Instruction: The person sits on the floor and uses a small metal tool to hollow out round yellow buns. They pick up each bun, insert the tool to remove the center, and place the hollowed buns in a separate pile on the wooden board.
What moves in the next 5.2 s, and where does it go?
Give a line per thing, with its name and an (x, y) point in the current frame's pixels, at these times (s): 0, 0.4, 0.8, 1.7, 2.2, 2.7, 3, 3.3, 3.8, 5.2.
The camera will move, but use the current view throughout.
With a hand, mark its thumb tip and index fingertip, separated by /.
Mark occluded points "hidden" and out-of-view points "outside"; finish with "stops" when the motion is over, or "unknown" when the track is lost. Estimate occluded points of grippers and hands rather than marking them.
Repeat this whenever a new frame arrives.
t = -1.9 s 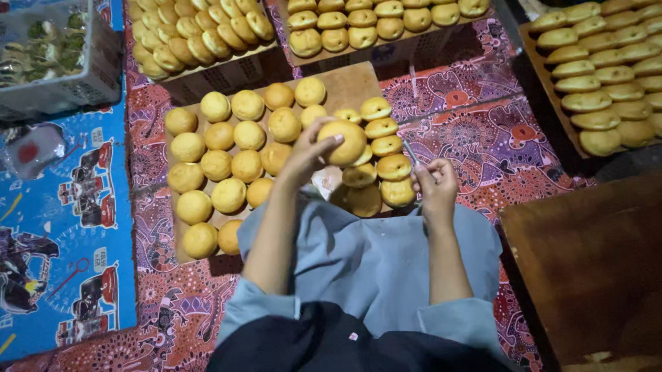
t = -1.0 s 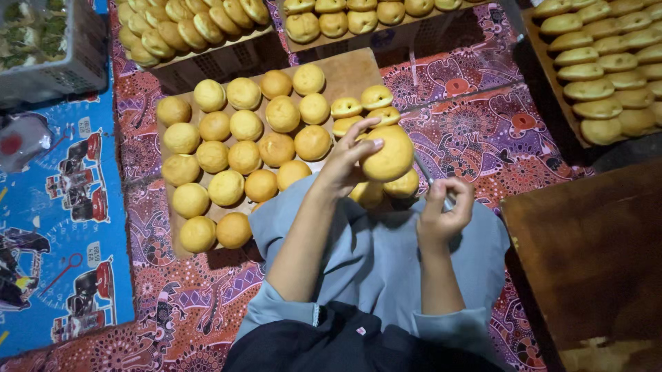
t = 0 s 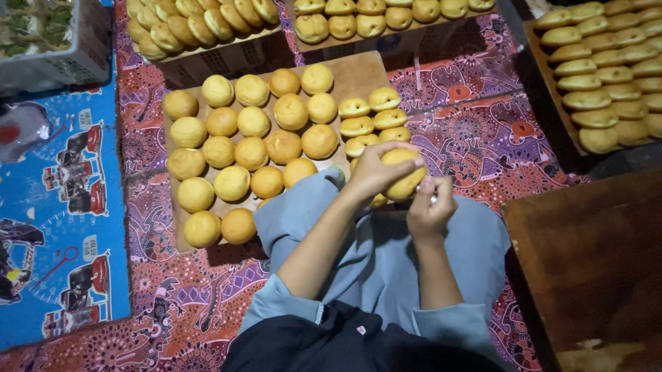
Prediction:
small metal tool: (432, 196) (435, 195) (442, 192) (440, 192) (408, 191) (423, 205) (511, 249) (497, 253) (468, 223) (418, 231)
round yellow bun: (402, 174) (404, 176) (405, 181) (408, 186) (381, 199) (395, 200) (371, 225) (318, 189) (344, 178) (349, 199)
left hand: (419, 164)/(417, 155) (420, 158)/(419, 158) (420, 161)/(419, 161) (411, 164)/(413, 159) (376, 179)/(378, 175) (403, 228)/(394, 169) (364, 258)/(377, 188) (321, 214)/(319, 164) (340, 190)/(346, 161) (320, 197)/(314, 155)
right hand: (432, 178)/(428, 186) (435, 175)/(432, 187) (432, 172)/(427, 179) (433, 170)/(425, 177) (394, 177)/(391, 187) (430, 189)/(423, 192) (555, 241)/(528, 253) (541, 243)/(518, 255) (489, 212)/(478, 221) (439, 225)/(427, 233)

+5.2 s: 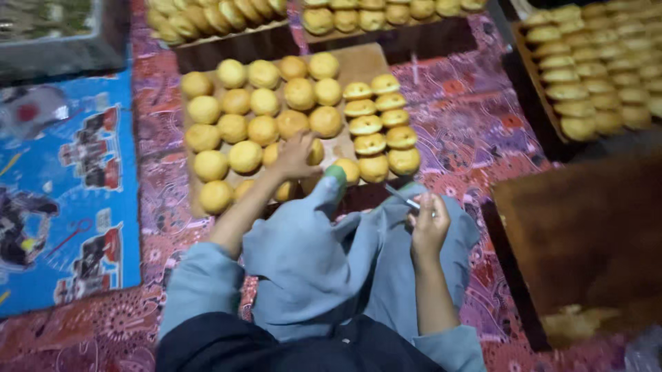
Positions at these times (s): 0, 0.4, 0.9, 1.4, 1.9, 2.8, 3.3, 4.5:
small metal tool: (408, 200) (379, 176) (370, 166) (361, 157) (392, 129) (345, 118) hidden hidden
round golden bun: (326, 122) (326, 122) (326, 122) (326, 122) (329, 122) (315, 132) (345, 148) (489, 85)
left hand: (321, 172)/(317, 134) (226, 213)/(223, 208) (267, 188)/(262, 185) (321, 199)/(320, 173) (340, 127)/(314, 112) (299, 121)/(306, 109) (349, 135)/(355, 122) (470, 280)/(468, 277)
right hand: (426, 195)/(415, 203) (387, 189)/(381, 182) (316, 243)/(319, 239) (359, 152)/(360, 153) (400, 130)/(403, 129) (348, 106)/(358, 111) (354, 131)/(365, 137) (537, 84)/(529, 97)

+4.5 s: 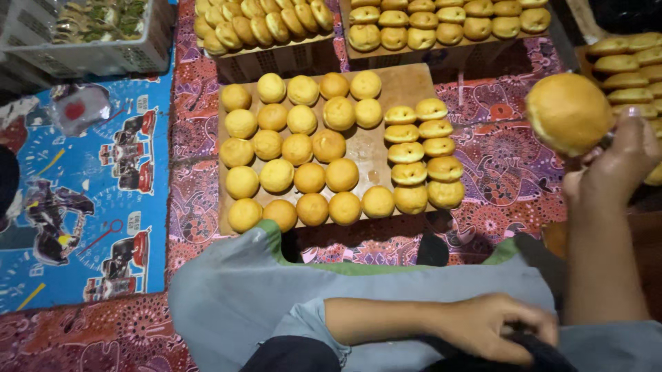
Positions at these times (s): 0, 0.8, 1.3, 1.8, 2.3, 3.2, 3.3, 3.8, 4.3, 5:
small metal tool: hidden hidden hidden hidden hidden (450, 163) (451, 163) (457, 162) (462, 160) (469, 158)
round golden bun: (569, 114) (566, 133) (554, 141) (544, 139) (558, 135) (425, 158) (423, 161) (434, 162) (429, 176) (398, 157)
left hand: (530, 334)/(527, 329) (499, 356)/(501, 338) (488, 358)/(493, 334) (473, 356)/(481, 325) (458, 329)/(472, 295) (416, 154)/(410, 133) (422, 157)/(412, 135) (422, 155)/(418, 137) (421, 157)/(424, 143) (384, 187)/(396, 148)
right hand: (631, 117)/(618, 131) (617, 156)/(604, 172) (604, 159)/(593, 175) (594, 160)/(583, 177) (604, 147)/(590, 166) (462, 152)/(465, 162) (456, 147)/(455, 154) (468, 146)/(465, 155) (442, 152)/(450, 166) (484, 130)/(488, 148)

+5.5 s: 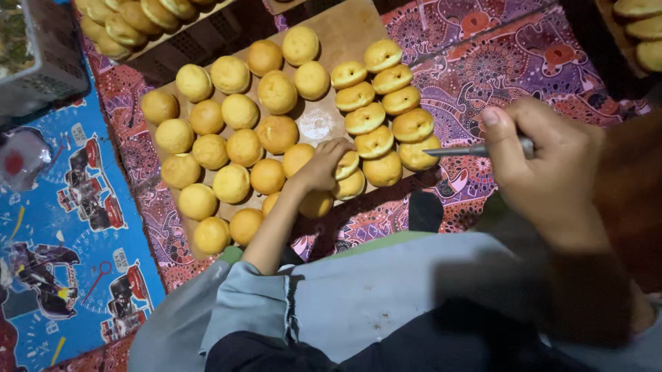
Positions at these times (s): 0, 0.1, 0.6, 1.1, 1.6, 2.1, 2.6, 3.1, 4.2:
small metal tool: (478, 151) (481, 151) (431, 130) (367, 153) (374, 168) (382, 184) (384, 182) (387, 181) (494, 146)
round yellow bun: (277, 92) (277, 92) (281, 90) (321, 151) (345, 190) (353, 188) (357, 203) (359, 197) (340, 144)
left hand: (335, 188)/(354, 150) (338, 192)/(352, 148) (287, 93)/(260, 85) (294, 139)/(308, 124) (339, 169)/(346, 154) (333, 168)/(344, 154) (350, 170)/(357, 157) (338, 163)/(349, 154) (330, 160)/(336, 132)
right hand: (492, 112)/(494, 128) (491, 106)/(498, 128) (440, 124)/(441, 115) (373, 153)/(373, 146) (362, 171)/(378, 176) (393, 163)/(401, 174) (363, 178)/(375, 184) (355, 173)/(363, 178) (510, 118)/(512, 122)

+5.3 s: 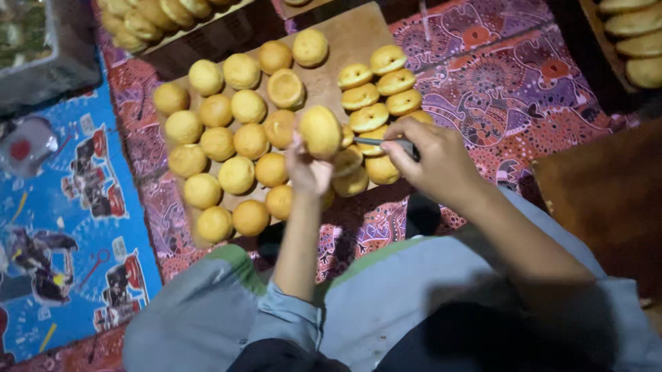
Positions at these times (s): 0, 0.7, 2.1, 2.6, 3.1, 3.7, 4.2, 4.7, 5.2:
small metal tool: (385, 144) hidden (399, 168) (427, 160) (456, 150) (444, 153) (427, 162) (435, 164) (450, 172)
round pale yellow bun: (320, 131) (343, 177) (371, 178) (379, 169) (327, 119) (326, 112) stops
left hand: (299, 139)/(302, 115) (341, 157)/(343, 139) (351, 155)/(362, 141) (405, 190)/(374, 144) (325, 128)/(332, 102) (343, 168)/(312, 129) (347, 166)/(335, 164) (339, 132)/(311, 123) (339, 119)/(316, 99)
right hand: (386, 146)/(392, 139) (359, 162)/(372, 170) (372, 150)/(382, 162) (385, 138)/(398, 149) (467, 119)/(473, 135) (450, 122)/(456, 131) (434, 128)/(443, 142) (443, 130)/(451, 145) (458, 142)/(462, 153)

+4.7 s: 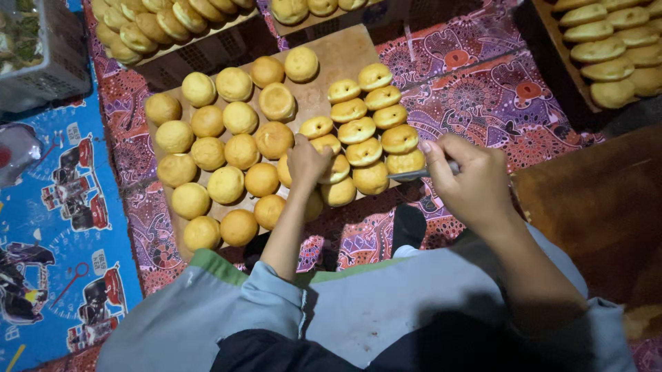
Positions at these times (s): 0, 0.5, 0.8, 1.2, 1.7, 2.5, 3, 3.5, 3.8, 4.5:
small metal tool: (421, 174) (435, 181) (452, 181) (456, 173) (408, 154) (335, 184) (343, 189) (351, 194) hidden hidden
round pale yellow bun: (301, 64) (301, 64) (301, 64) (306, 57) (328, 71) (303, 172) (335, 200) (339, 194) (343, 197) (345, 203)
left hand: (330, 146)/(303, 136) (329, 132)/(307, 113) (321, 96)/(303, 84) (313, 58)/(286, 49) (331, 73)/(311, 57) (272, 161)/(286, 141) (327, 185)/(340, 161) (322, 174)/(334, 153) (333, 177)/(338, 157) (334, 178)/(336, 160)
right hand: (428, 142)/(435, 157) (441, 154)/(446, 164) (460, 155)/(462, 165) (460, 153)/(470, 163) (412, 129)/(417, 135) (342, 190)/(349, 183) (340, 195)/(353, 199) (355, 182)/(366, 192) (352, 176)/(363, 187) (345, 186)/(356, 193)

